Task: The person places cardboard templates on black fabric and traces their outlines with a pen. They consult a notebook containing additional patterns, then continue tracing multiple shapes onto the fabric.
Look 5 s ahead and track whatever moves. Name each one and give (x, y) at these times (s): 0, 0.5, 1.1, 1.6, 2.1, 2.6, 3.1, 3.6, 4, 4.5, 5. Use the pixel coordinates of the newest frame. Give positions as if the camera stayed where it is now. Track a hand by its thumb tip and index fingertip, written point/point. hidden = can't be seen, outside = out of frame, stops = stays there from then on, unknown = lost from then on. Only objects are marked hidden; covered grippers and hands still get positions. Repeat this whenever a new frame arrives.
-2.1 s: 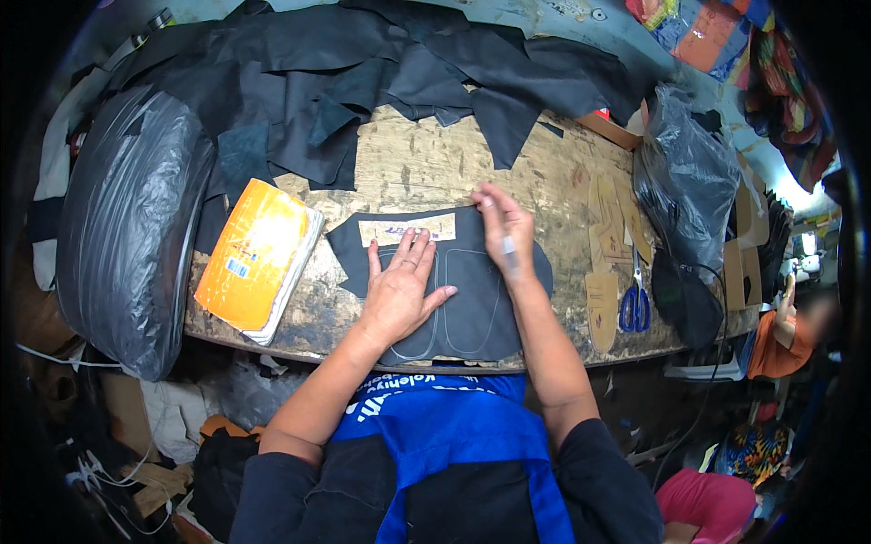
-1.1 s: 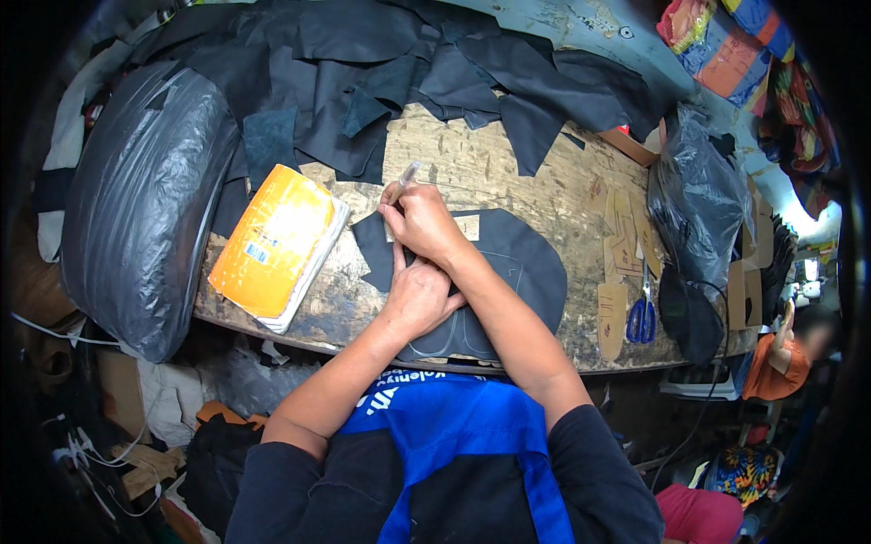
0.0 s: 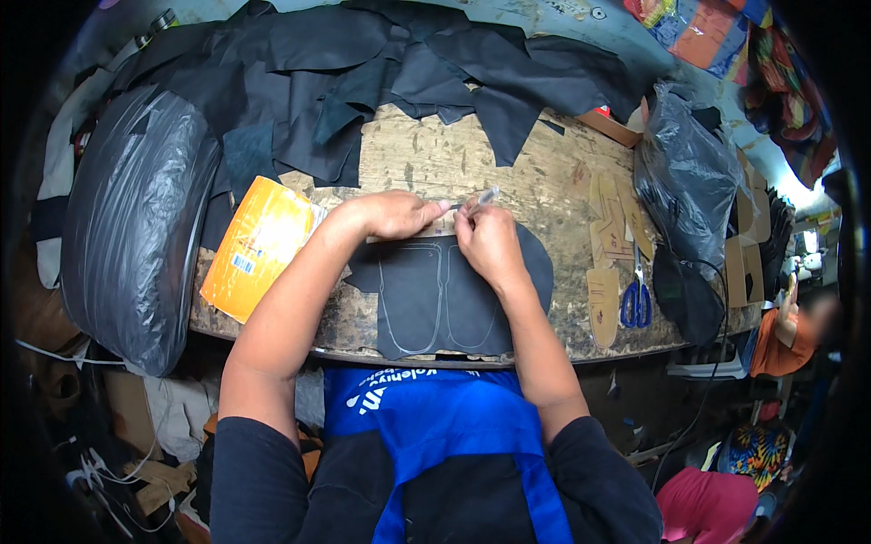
clear pen: (479, 201) (405, 224) (497, 213) (506, 223) (542, 253) (533, 297) (516, 301) (561, 292) (512, 293) (525, 204) (550, 225)
rectangular cardboard strip template: (419, 224) (428, 224) (417, 223) (400, 212) (391, 179) (484, 267) (482, 272) (483, 270) (486, 263) (488, 259) (485, 272)
black fabric piece with traced outlines: (446, 283) (446, 283) (446, 283) (446, 283) (432, 254) (417, 248) stops
left hand: (449, 208)/(424, 224) (443, 174)/(424, 197) (439, 221)/(426, 202) (392, 231)/(368, 215) (370, 194)/(354, 184) (485, 279)/(469, 256) (493, 379)/(498, 363) (492, 383)/(489, 320) (488, 380)/(487, 323) (468, 297)/(489, 276) (472, 297)/(491, 263)
right hand: (460, 211)/(463, 213) (372, 237)/(377, 235) (464, 219)/(468, 223) (461, 219)/(465, 222) (523, 214)/(518, 208) (508, 263)/(517, 246) (489, 288)/(500, 261) (513, 268)/(512, 252) (471, 305)/(473, 299) (490, 215)/(495, 223) (512, 223)/(513, 229)

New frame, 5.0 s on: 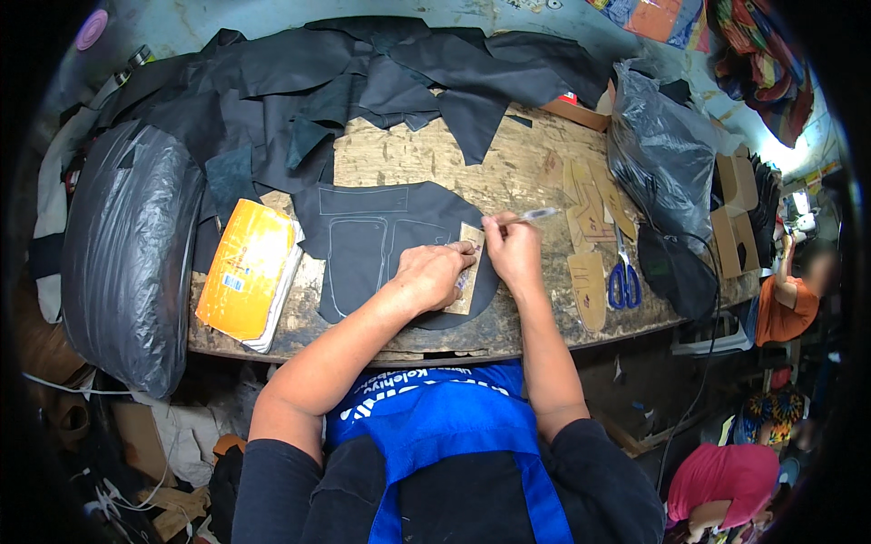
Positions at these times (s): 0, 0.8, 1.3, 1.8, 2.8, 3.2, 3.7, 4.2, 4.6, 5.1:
clear pen: (525, 216) (501, 318) (492, 319) (532, 234) (496, 213) (449, 191) (449, 193) (457, 245) (529, 220) (597, 314)
rectangular cardboard strip template: (465, 269) (466, 267) (466, 267) (447, 280) (419, 292) (416, 289) (416, 289) (399, 280) (364, 270) (559, 271)
black fabric piece with traced outlines: (395, 252) (395, 252) (395, 252) (395, 252) (395, 252) (395, 252) (395, 252) (407, 235) (439, 224) (443, 222)
left hand: (455, 295)/(471, 260) (454, 292)/(469, 258) (454, 295)/(468, 259) (438, 308)/(450, 273) (431, 320)/(417, 292) (427, 319)/(419, 297) (426, 319)/(419, 300) (403, 305)/(386, 257) (385, 280)/(378, 256) (404, 265)/(377, 242)
right hand: (486, 218)/(489, 224) (456, 312)/(459, 304) (450, 315)/(455, 310) (491, 225)/(485, 230) (442, 217)/(444, 214) (407, 195)/(411, 197) (406, 198)/(409, 197) (464, 218)/(476, 208) (512, 185)/(530, 170) (558, 267)/(574, 252)

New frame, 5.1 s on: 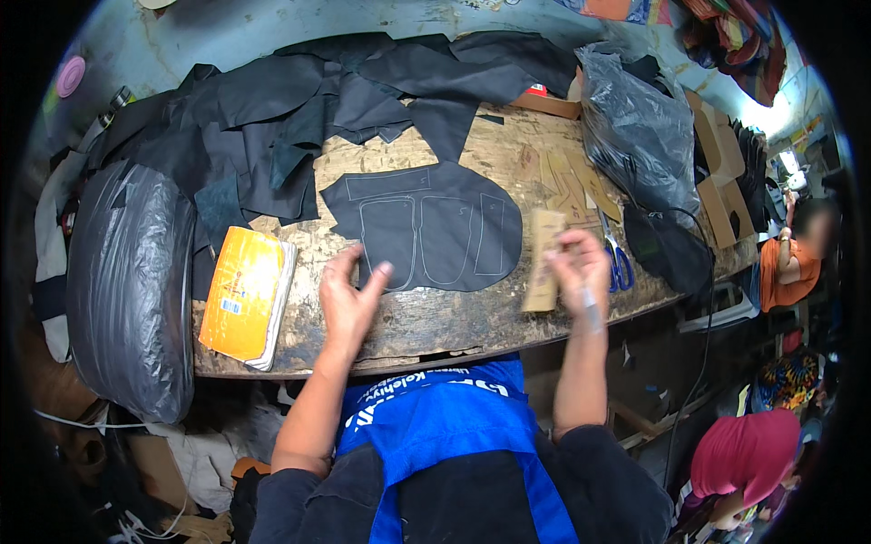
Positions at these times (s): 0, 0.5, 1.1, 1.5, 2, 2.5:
clear pen: (587, 299) (584, 291) (526, 245) (538, 251) (545, 250) (581, 261)
rectangular cardboard strip template: (543, 261) (570, 265) (597, 268) (597, 268) (597, 268) hidden
black fabric piece with traced outlines: (425, 227) (436, 225) (401, 208) (404, 212) (409, 219) (413, 237)
left hand: (391, 273)/(364, 254) (373, 234)/(337, 195) (321, 208)/(346, 203) (306, 211)/(333, 199) (319, 211)/(326, 197) (329, 220)/(329, 204)
right hand: (543, 258)/(556, 241) (589, 256)/(600, 245) (493, 213)/(511, 208) (501, 215)/(520, 211) (509, 215)/(527, 211) (583, 234)/(587, 228)

